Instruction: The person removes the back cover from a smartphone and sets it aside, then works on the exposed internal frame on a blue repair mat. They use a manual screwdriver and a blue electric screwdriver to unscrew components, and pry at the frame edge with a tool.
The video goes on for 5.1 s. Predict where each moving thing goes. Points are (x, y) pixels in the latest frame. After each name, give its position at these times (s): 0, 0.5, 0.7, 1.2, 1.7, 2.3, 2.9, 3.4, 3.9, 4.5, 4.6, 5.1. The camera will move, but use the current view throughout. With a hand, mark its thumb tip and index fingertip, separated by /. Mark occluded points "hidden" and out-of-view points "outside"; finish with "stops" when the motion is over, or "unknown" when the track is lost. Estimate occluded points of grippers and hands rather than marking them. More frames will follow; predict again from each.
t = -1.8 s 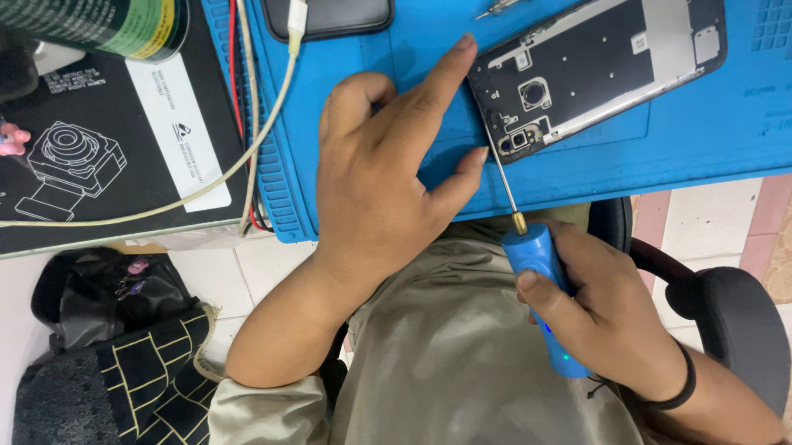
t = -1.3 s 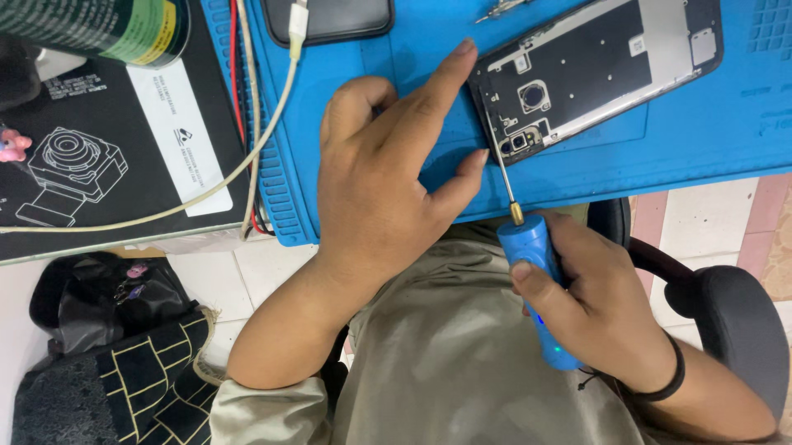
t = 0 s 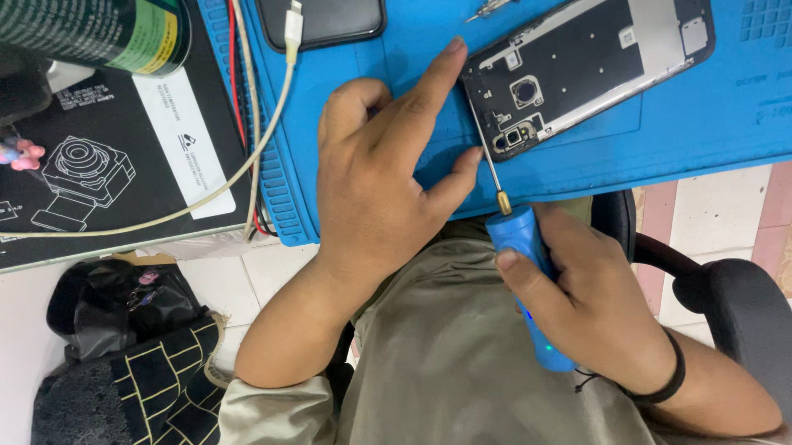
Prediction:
blue electric screwdriver: (525, 266) (519, 258) (517, 259) (519, 248) (591, 244) (763, 110) (756, 91) (750, 96) (748, 94) (744, 97) (741, 98) (727, 103)
smartphone with exposed internal frame: (587, 63) (583, 67) (582, 66) (586, 67) (586, 67) (619, 33) (631, 17) (632, 13) stops
left hand: (472, 153)/(455, 60) (470, 154)/(450, 65) (471, 157)/(451, 63) (468, 158)/(430, 51) (466, 170)/(434, 54) (514, 156)/(492, 19) (522, 148)/(504, 15) (532, 145)/(514, 15) (534, 147)/(520, 15) (529, 147)/(520, 17) stops
right hand: (509, 258)/(522, 236) (501, 252)/(518, 219) (498, 256)/(515, 220) (502, 245)/(513, 223) (585, 275)/(573, 206) (761, 141)/(755, 66) (745, 127)/(737, 56) (756, 118)/(737, 58) (747, 126)/(733, 56) (752, 117)/(730, 57) (751, 122)/(729, 59) (732, 127)/(710, 67)

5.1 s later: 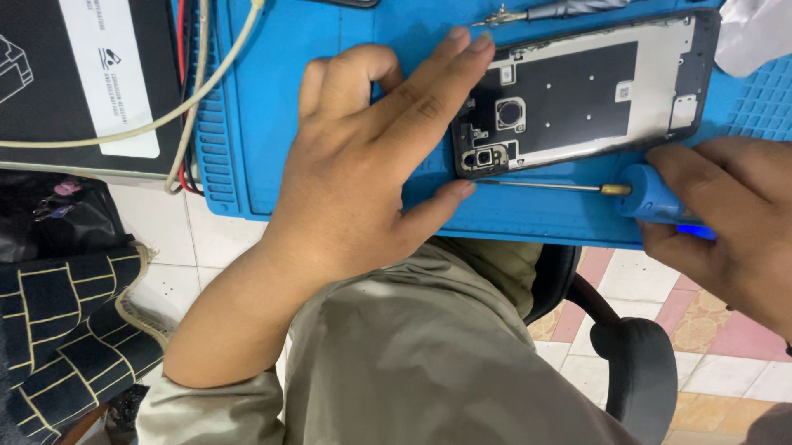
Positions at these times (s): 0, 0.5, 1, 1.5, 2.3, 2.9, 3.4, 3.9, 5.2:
blue electric screwdriver: (655, 197) (651, 195) (650, 195) (713, 176) (688, 178) (750, 167) (727, 170) (712, 161) (655, 189)
right hand: (653, 219)/(650, 159) (647, 223)/(646, 156) (652, 222)/(648, 155) (684, 207)/(685, 138) (689, 217)/(684, 144) (664, 189)/(656, 146) (686, 186)/(683, 110) (679, 163)/(691, 104) (650, 223)/(647, 137)

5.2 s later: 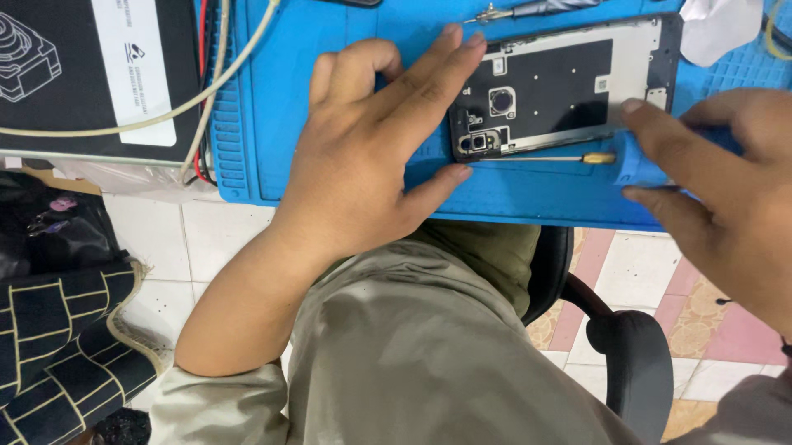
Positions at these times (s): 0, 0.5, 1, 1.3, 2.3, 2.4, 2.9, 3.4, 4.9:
blue electric screwdriver: (641, 161) (633, 252) (494, 326) (471, 324) (457, 319) (456, 321) (455, 321) (485, 310) hidden
smartphone with exposed internal frame: (563, 88) (540, 103) stops
left hand: (457, 173)/(476, 48) (451, 250)/(473, 181) (405, 335)/(401, 324) (397, 332)/(385, 326) (370, 323)/(364, 298) (368, 325)/(364, 300) (358, 321)/(361, 294) (255, 240)/(257, 232) (199, 168)/(186, 159)
right hand: (638, 194)/(630, 112) (608, 286)/(625, 207) (491, 357)/(470, 301) (462, 352)/(445, 308) (446, 346)/(438, 310) (447, 347)/(434, 308) (448, 345)/(436, 311) (467, 329)/(464, 301) outside

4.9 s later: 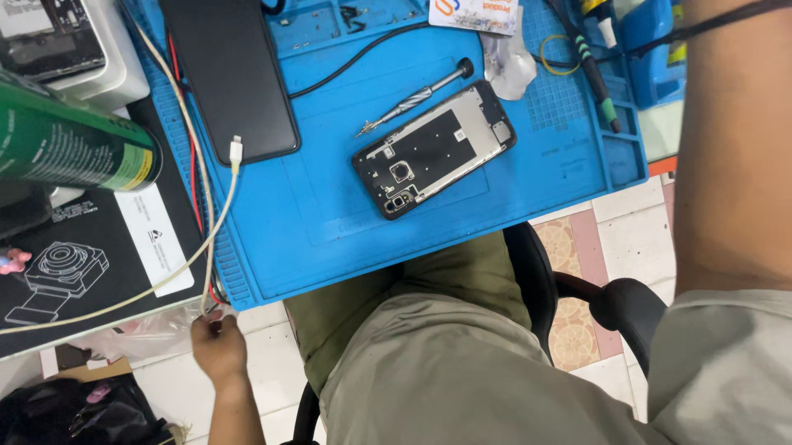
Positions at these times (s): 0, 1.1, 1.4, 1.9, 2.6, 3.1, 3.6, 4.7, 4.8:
gray manual precision screwdriver: (416, 98) (424, 96) (425, 93) (552, 79) (470, 143) (462, 146) hidden (436, 148) (448, 144)
left hand: (225, 291)/(213, 289) (328, 275)/(293, 273) (353, 285)/(291, 273) (422, 270)/(380, 192) (426, 212)/(357, 133) (423, 212)/(357, 132) (424, 214)/(358, 138) (418, 208)/(353, 127) (416, 209)/(357, 129)
right hand: (685, 42)/(707, 13) (509, 65)/(499, 42) (443, 90)/(440, 78) (575, 90)/(568, 68) (488, 122)/(492, 119) (481, 127)/(491, 125) (471, 146)/(467, 131) (462, 164)/(422, 119) (465, 161)/(438, 124)

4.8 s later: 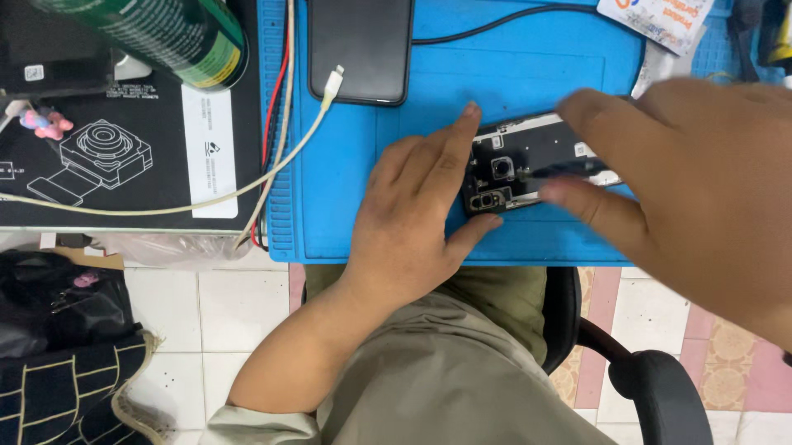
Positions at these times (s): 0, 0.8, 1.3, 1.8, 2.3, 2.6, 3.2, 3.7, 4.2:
gray manual precision screwdriver: (575, 167) (577, 169) (601, 102) (589, 104) (562, 101) (533, 106) (562, 101) (572, 104) (529, 113)
left hand: (493, 225)/(474, 112) (488, 188)/(491, 156) (502, 201)/(458, 106) (503, 216)/(452, 89) (496, 216)/(455, 88) (484, 219)/(453, 92) (487, 221)/(457, 94) (502, 220)/(448, 83) (490, 225)/(444, 86)
right hand: (579, 192)/(565, 137) (604, 167)/(609, 147) (633, 100)/(649, 82) (618, 93)/(632, 84) (562, 124)/(603, 118) (547, 90)/(544, 46) (591, 94)/(552, 65) (590, 114)/(595, 91) (530, 117)/(536, 98)

